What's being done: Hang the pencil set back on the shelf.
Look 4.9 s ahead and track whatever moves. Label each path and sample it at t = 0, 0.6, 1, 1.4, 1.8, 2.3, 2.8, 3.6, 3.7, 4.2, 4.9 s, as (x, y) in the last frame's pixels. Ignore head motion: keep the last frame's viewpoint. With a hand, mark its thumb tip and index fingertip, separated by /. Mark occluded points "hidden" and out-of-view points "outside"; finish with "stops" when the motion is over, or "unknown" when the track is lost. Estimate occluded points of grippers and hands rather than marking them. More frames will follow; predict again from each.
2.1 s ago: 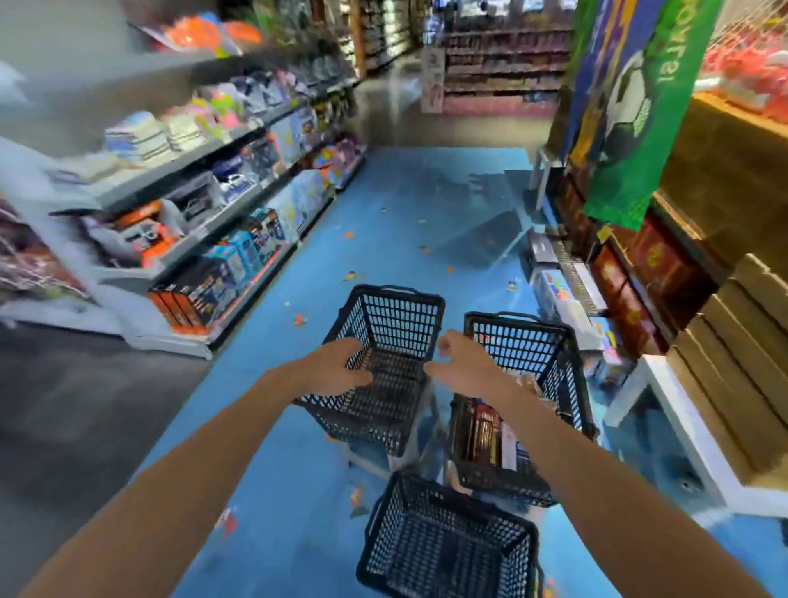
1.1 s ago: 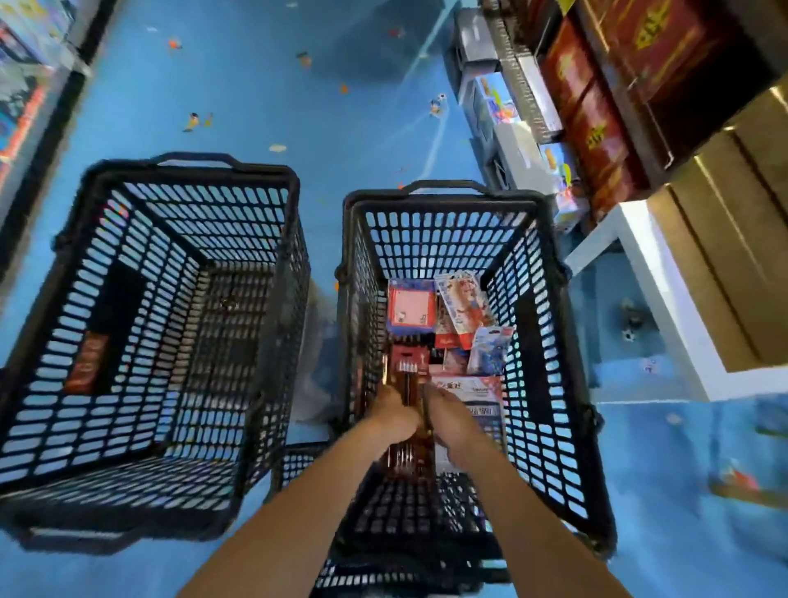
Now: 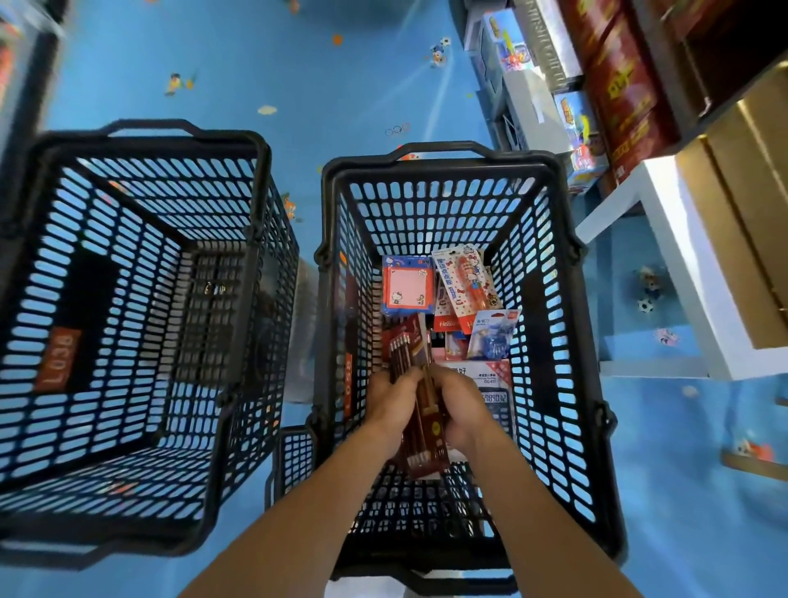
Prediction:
red pencil pack: (417, 397) (441, 407) (460, 407) (462, 410) (460, 407) (462, 408) (466, 394) (439, 580) outside hidden hidden
red pencil pack: hidden (398, 374) (407, 394) (409, 396) (409, 395) (409, 396) (412, 377) hidden hidden hidden hidden
left hand: (420, 370)/(419, 369) (425, 376)/(441, 374) (425, 393)/(388, 374) (423, 401)/(391, 382) (421, 400)/(389, 380) (429, 396)/(398, 381) (418, 356)/(404, 349) (465, 410)/(524, 494) (518, 513)/outside unknown
right hand: (425, 371)/(410, 377) (435, 381)/(451, 376) (445, 382)/(477, 362) (445, 381)/(456, 369) (442, 382)/(453, 368) (444, 381)/(457, 369) (455, 365)/(462, 353) (418, 552)/(501, 475) outside unknown

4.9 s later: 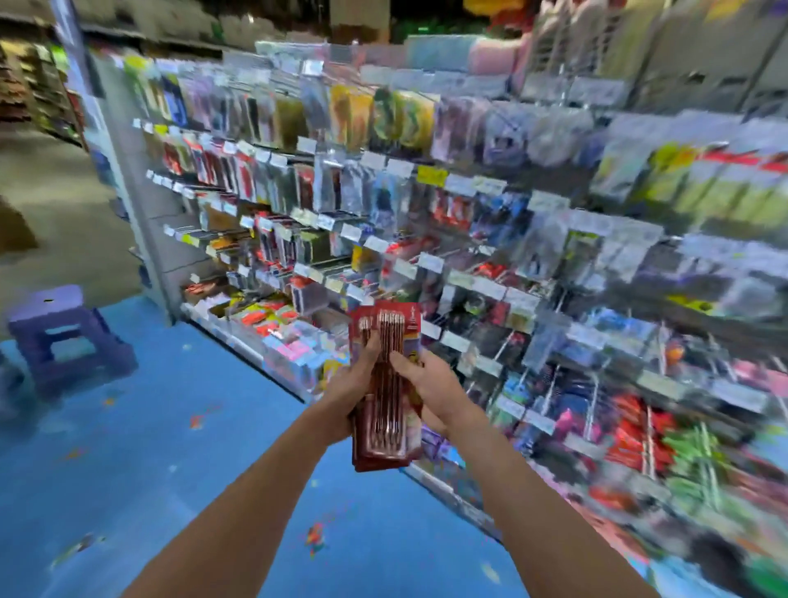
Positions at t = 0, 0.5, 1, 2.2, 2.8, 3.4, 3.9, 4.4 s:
red pencil pack: (392, 382) (459, 304) (478, 313) (480, 399) (481, 413) (476, 406) (481, 397) (491, 389)
red pencil pack: (361, 382) (431, 306) (421, 282) (451, 360) (458, 386) (460, 372) stops
left hand: (384, 337)/(394, 368) (455, 276)/(455, 307) (430, 256)/(422, 274) (450, 363)/(458, 352) (453, 392)/(469, 374) (457, 378)/(475, 370) stops
right hand: (380, 352)/(388, 350) (459, 273)/(474, 282) (479, 288)/(501, 296) (478, 392)/(488, 394) (478, 404)/(498, 403) (473, 399)/(480, 397) (477, 393)/(490, 387) (489, 385)/(505, 379)

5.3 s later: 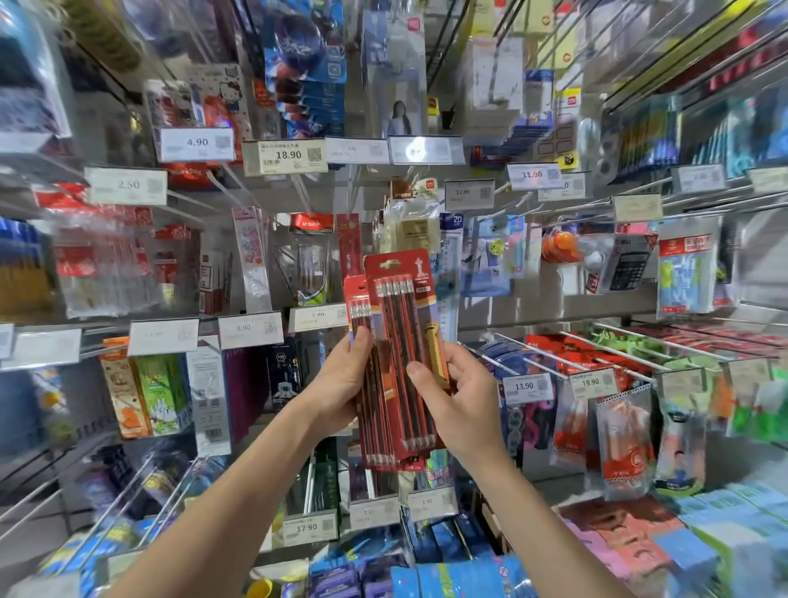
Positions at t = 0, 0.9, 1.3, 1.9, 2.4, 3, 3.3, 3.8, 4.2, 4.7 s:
red pencil pack: (409, 354) (426, 413) (419, 396) hidden hidden hidden hidden hidden hidden hidden
red pencil pack: (368, 376) (366, 374) (366, 374) (375, 372) (417, 371) (420, 411) (412, 402) hidden hidden hidden
red pencil pack: hidden hidden hidden hidden (365, 371) (364, 372) (364, 374) (372, 372) (392, 363) (433, 427)
red pencil pack: hidden hidden hidden hidden hidden hidden hidden hidden (358, 364) (378, 369)
left hand: (385, 326)/(407, 338) (354, 311)/(400, 343) (355, 312)/(397, 343) (370, 316)/(401, 341) (367, 312)/(398, 333) (355, 314)/(394, 330) (358, 311)/(395, 328) (374, 316)/(399, 335) (357, 308)/(395, 332) (357, 308)/(394, 325)
right hand: (410, 361)/(418, 345) (424, 405)/(432, 396) (417, 395)/(418, 402) (359, 378)/(398, 346) (417, 371)/(433, 353) (420, 406)/(438, 376) (417, 392)/(434, 371) (379, 367)/(391, 357) (389, 375)/(406, 359) (429, 426)/(444, 400)

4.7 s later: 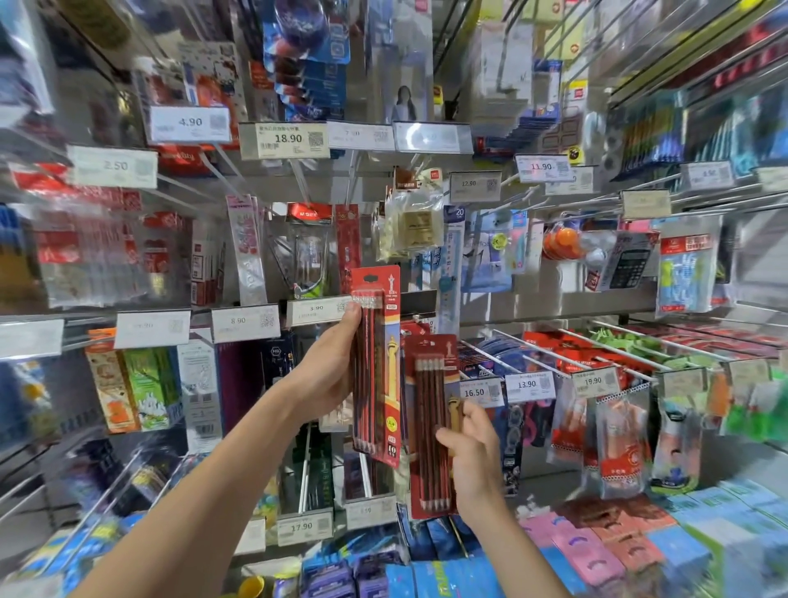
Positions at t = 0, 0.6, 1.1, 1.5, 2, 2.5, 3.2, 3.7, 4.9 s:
red pencil pack: (435, 425) (419, 402) hidden hidden hidden hidden hidden hidden hidden
red pencil pack: (377, 365) (378, 366) (396, 381) (419, 415) (412, 407) (406, 380) (406, 380) hidden hidden
left hand: (359, 302)/(396, 320) (359, 305)/(397, 325) (378, 310)/(406, 330) (376, 305)/(391, 322) (377, 308)/(396, 329) (381, 420)/(375, 421) (424, 353)/(415, 344) outside/(634, 36) unknown
right hand: (431, 425)/(446, 398) (430, 395)/(419, 386) (403, 401)/(409, 376) (438, 423)/(448, 390) (427, 414)/(430, 392) (418, 458)/(419, 440) (464, 316)/(471, 334) outside unknown

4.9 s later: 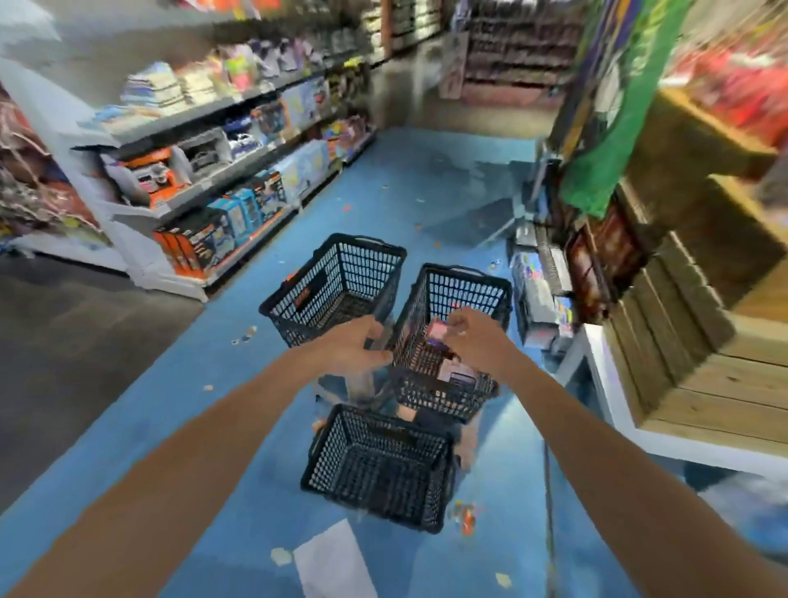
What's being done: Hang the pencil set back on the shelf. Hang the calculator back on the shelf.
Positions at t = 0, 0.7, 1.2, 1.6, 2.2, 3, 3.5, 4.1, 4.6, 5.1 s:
packaged calculator with pink top: (458, 374) (458, 374) (455, 382) (456, 384) (447, 374) (321, 354) outside hidden hidden hidden
left hand: (390, 353)/(380, 332) (455, 330)/(454, 319) (456, 374)/(446, 370) (456, 374)/(441, 381) (450, 363)/(445, 368) (319, 347)/(321, 353) outside unknown
right hand: (448, 338)/(449, 335) (481, 347)/(486, 347) (454, 376)/(457, 380) (448, 365)/(455, 374) (448, 356)/(454, 361) (322, 340)/(330, 336) outside unknown

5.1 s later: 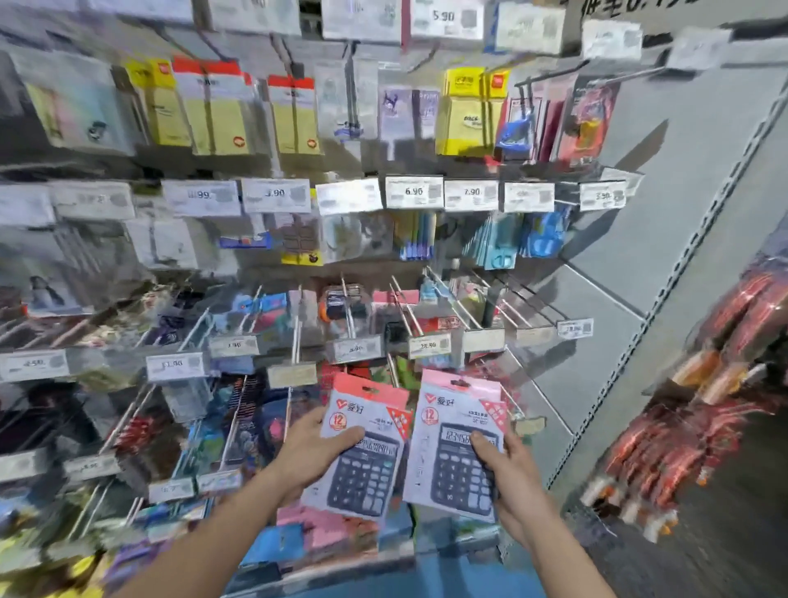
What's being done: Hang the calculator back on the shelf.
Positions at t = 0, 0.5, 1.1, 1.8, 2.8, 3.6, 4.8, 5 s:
packaged calculator with pink top: (456, 446) (426, 414) (415, 389) (419, 376) hidden hidden hidden hidden
packaged calculator with red top: (359, 449) (372, 429) (361, 431) (387, 430) (410, 401) (396, 398) hidden hidden
left hand: (360, 436)/(352, 425) (376, 408)/(364, 396) (358, 405)/(344, 398) (373, 402)/(370, 393) (406, 368)/(389, 361) (268, 441)/(261, 435) unknown
right hand: (468, 442)/(477, 424) (430, 413)/(436, 389) (424, 381)/(423, 374) (440, 378)/(433, 382) (423, 366)/(430, 353) (285, 445)/(285, 438) unknown

